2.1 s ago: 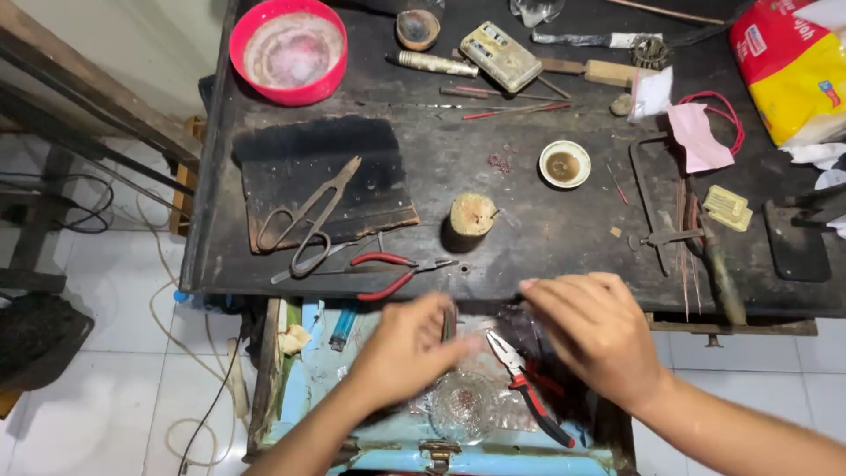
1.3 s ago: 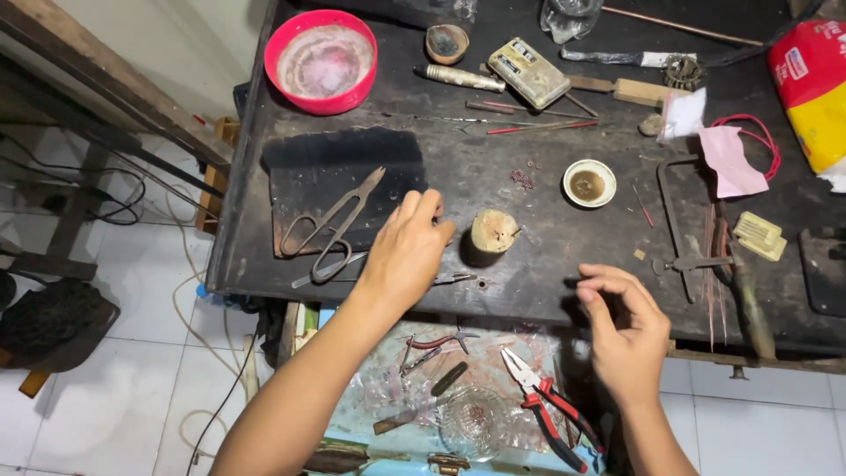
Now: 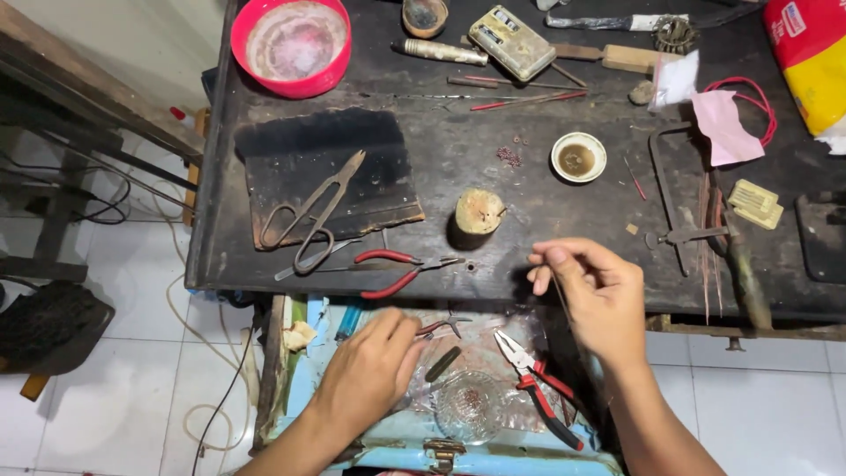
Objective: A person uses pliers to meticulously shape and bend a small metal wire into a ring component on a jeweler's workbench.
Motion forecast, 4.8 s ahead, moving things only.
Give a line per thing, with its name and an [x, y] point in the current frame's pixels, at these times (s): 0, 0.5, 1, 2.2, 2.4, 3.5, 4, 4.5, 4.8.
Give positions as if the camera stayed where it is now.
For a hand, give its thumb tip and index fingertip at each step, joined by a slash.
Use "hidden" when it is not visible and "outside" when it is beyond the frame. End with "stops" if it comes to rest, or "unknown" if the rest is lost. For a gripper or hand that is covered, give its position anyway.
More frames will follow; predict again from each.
small red-handled pliers: [408, 267] [417, 261] [503, 295] [489, 311] [492, 309] [486, 318] [484, 322] [481, 337] [476, 354]
thin metal wire: [558, 288] [548, 283] [537, 278] [549, 298] [549, 300] [548, 310] [546, 313] [541, 323] [540, 331]
left hand: [425, 346]/[419, 332] [415, 269]/[416, 245] [498, 310]/[507, 271] [484, 308]/[494, 281] [485, 309]/[495, 280] [485, 313]/[497, 288] [484, 316]/[496, 293] [496, 325]/[487, 330] [513, 339]/[486, 345]
right hand: [549, 245]/[535, 245] [558, 240]/[549, 227] [532, 269]/[535, 277] [516, 294]/[521, 294] [516, 296]/[521, 295] [512, 302]/[517, 301] [512, 305]/[516, 305] [511, 317]/[513, 317] [504, 334]/[511, 335]

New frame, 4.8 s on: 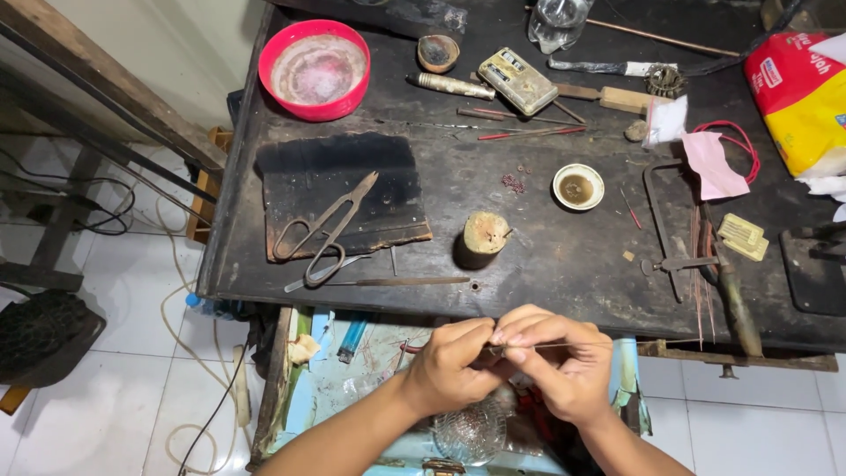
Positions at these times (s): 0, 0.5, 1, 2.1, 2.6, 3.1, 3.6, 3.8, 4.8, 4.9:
thin metal wire: [542, 346] [541, 352] [538, 357] [530, 365] [541, 367] [530, 369] [535, 368] [540, 360] [535, 354] [536, 354]
left hand: [515, 355]/[488, 360] [511, 347]/[491, 340] [500, 371]/[475, 359] [513, 363]/[485, 360] [513, 367]/[480, 363] [510, 364]/[479, 362] [505, 370]/[480, 364] [516, 360]/[493, 359] [499, 372]/[486, 359] [499, 374]/[492, 360]
right hand: [507, 348]/[514, 350] [502, 351]/[509, 351] [501, 368]/[504, 319] [505, 362]/[504, 351] [502, 370]/[503, 357] [497, 373]/[504, 363] [502, 378]/[523, 346] [505, 365]/[527, 338] [507, 366]/[533, 324] [506, 365]/[528, 325]

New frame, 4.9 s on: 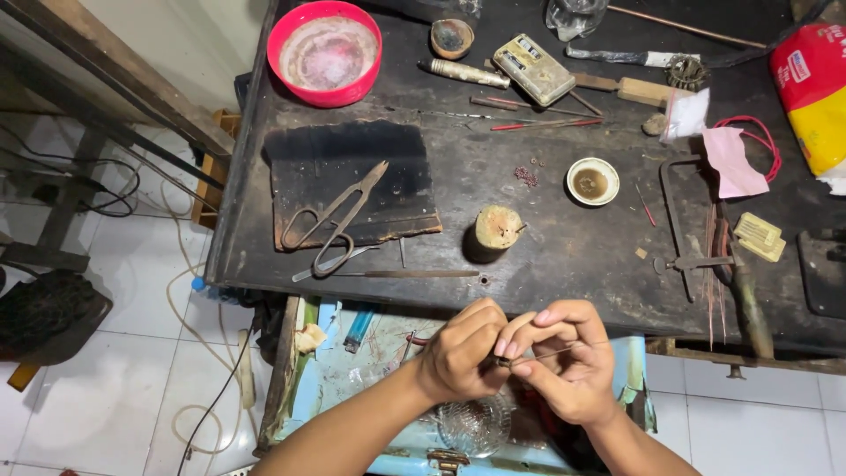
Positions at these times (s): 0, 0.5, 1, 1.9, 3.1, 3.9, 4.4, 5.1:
small red-handled pliers: [494, 361] [498, 369] [497, 374] [495, 370] [495, 379] [491, 372] [490, 378] [486, 381]
thin metal wire: [547, 354] [543, 352] [545, 361] [545, 360] [546, 351] [548, 363] [547, 368] [542, 376]
left hand: [511, 375]/[502, 358] [522, 361]/[502, 364] [522, 373]/[505, 363] [517, 368]/[506, 362] [530, 380]/[525, 366] [527, 368]/[497, 366] [524, 378]/[497, 373] [498, 390]/[481, 370]
right hand: [517, 364]/[541, 325] [521, 369]/[537, 327] [522, 372]/[543, 327] [519, 370]/[555, 334] [529, 364]/[564, 332] [522, 370]/[562, 348] [521, 376]/[559, 353] [510, 384]/[547, 369]

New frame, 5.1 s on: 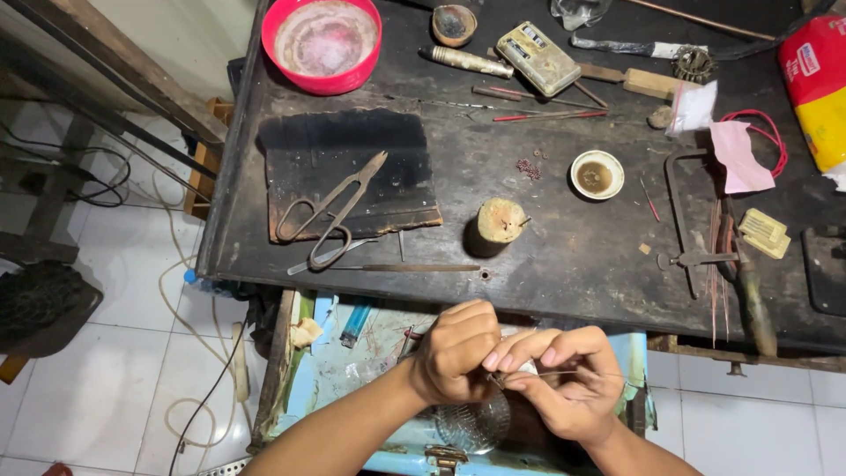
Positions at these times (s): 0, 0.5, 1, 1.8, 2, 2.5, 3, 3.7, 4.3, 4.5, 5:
small red-handled pliers: [488, 378] [490, 383] [490, 358] [425, 260] stops
thin metal wire: [546, 374] [546, 372] [546, 355] [575, 238] [575, 255] [573, 266] [564, 272] [559, 273] [548, 283] [545, 283] [541, 265]
rusty metal shears: [333, 212] [333, 212] [333, 212] [338, 207] [342, 206] [483, 319] [506, 330] [503, 326] [493, 326] [492, 325] [392, 241]
left hand: [502, 389]/[483, 367] [506, 389]/[485, 370] [519, 347]/[497, 344] [327, 237]/[306, 211] [327, 246]/[310, 224] [479, 375]/[480, 348] [479, 370]/[477, 370] [477, 369]/[483, 361] [464, 354]/[471, 339] [463, 352]/[466, 340] [391, 287]/[389, 282]
right hand: [512, 382]/[551, 366] [514, 378]/[554, 365] [523, 361]/[544, 354] [582, 264]/[603, 240] [580, 263]/[605, 239] [573, 282]/[621, 255] [565, 285]/[612, 256] [562, 284]/[606, 256] [552, 285]/[570, 249] [550, 284]/[569, 251] [547, 266]/[560, 247]

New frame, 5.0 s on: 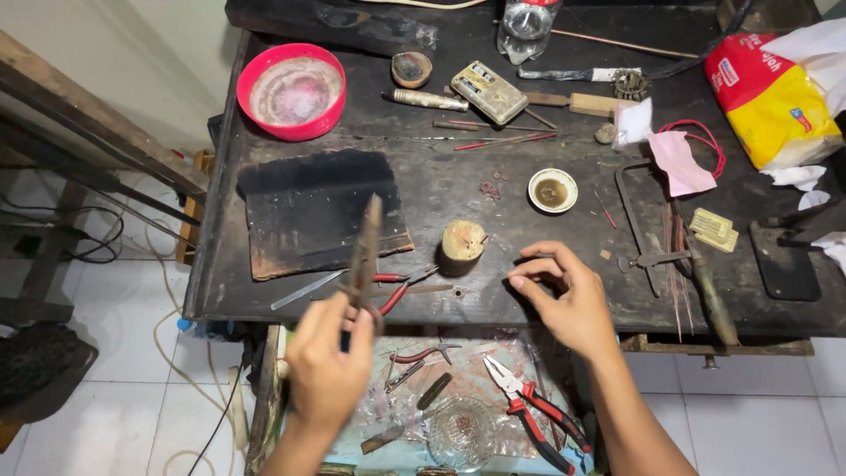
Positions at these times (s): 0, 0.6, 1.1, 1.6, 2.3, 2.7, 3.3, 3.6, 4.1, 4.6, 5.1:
small red-handled pliers: [402, 283] [400, 285] [435, 276] [482, 316] [478, 324] [477, 328] [474, 340] [463, 369] [461, 357] [455, 380] [455, 384]
thin metal wire: [508, 278] [540, 264] [526, 284] [524, 313] [519, 323] [520, 330] [516, 338] [517, 354] [515, 364] [490, 380] [492, 382]
rusty metal shears: [364, 267] [297, 245] stops
left hand: [367, 311]/[365, 306] [406, 311]/[393, 267] [441, 284]/[440, 273] [481, 337]/[481, 312] [471, 337]/[475, 320] [470, 338]/[475, 321] [470, 344]/[468, 350] [495, 386]/[470, 371] [481, 355]/[471, 348] [482, 392]/[453, 381] [487, 381]/[463, 384]
right hand: [513, 278]/[523, 259] [547, 257]/[547, 245] [523, 281]/[529, 283] [504, 310]/[515, 320] [494, 322]/[497, 313] [495, 324]/[498, 325] [493, 334]/[495, 336] [485, 365]/[497, 361] [482, 358]/[495, 362] [482, 388]/[512, 341] [482, 387]/[516, 342]

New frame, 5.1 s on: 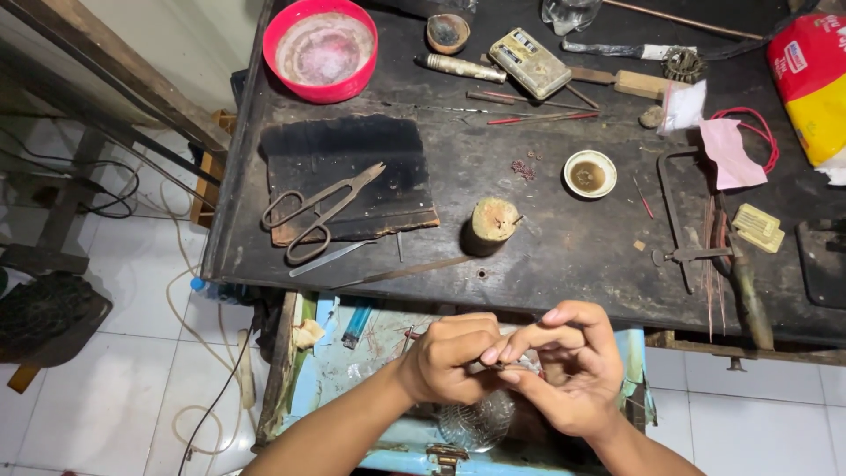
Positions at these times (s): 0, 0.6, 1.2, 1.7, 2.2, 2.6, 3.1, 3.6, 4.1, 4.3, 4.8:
small red-handled pliers: [478, 366] [476, 366] [478, 363] [480, 367] [479, 358] [490, 348] [492, 350] [492, 351] [492, 355] stops
thin metal wire: [518, 368] [513, 369] [518, 369] [528, 368] [534, 355] [542, 343] [543, 341] [543, 342] [544, 341] [544, 345] [540, 355]
left hand: [514, 367]/[486, 367] [510, 367]/[494, 357] [506, 360]/[495, 357] [508, 365]/[495, 359] [493, 368]/[484, 354] [502, 362]/[504, 342] [502, 366]/[494, 358] [501, 364]/[506, 358] [501, 370]/[481, 367] [501, 373]/[481, 369] [512, 366]/[510, 352]
right hand: [506, 372]/[548, 329] [503, 375]/[545, 332] [505, 371]/[552, 334] [504, 379]/[554, 333] [506, 366]/[551, 328] [527, 347]/[565, 313] [529, 346]/[566, 314] [525, 350]/[564, 321] [523, 352]/[560, 317] [526, 357]/[561, 319] [520, 366]/[569, 331]

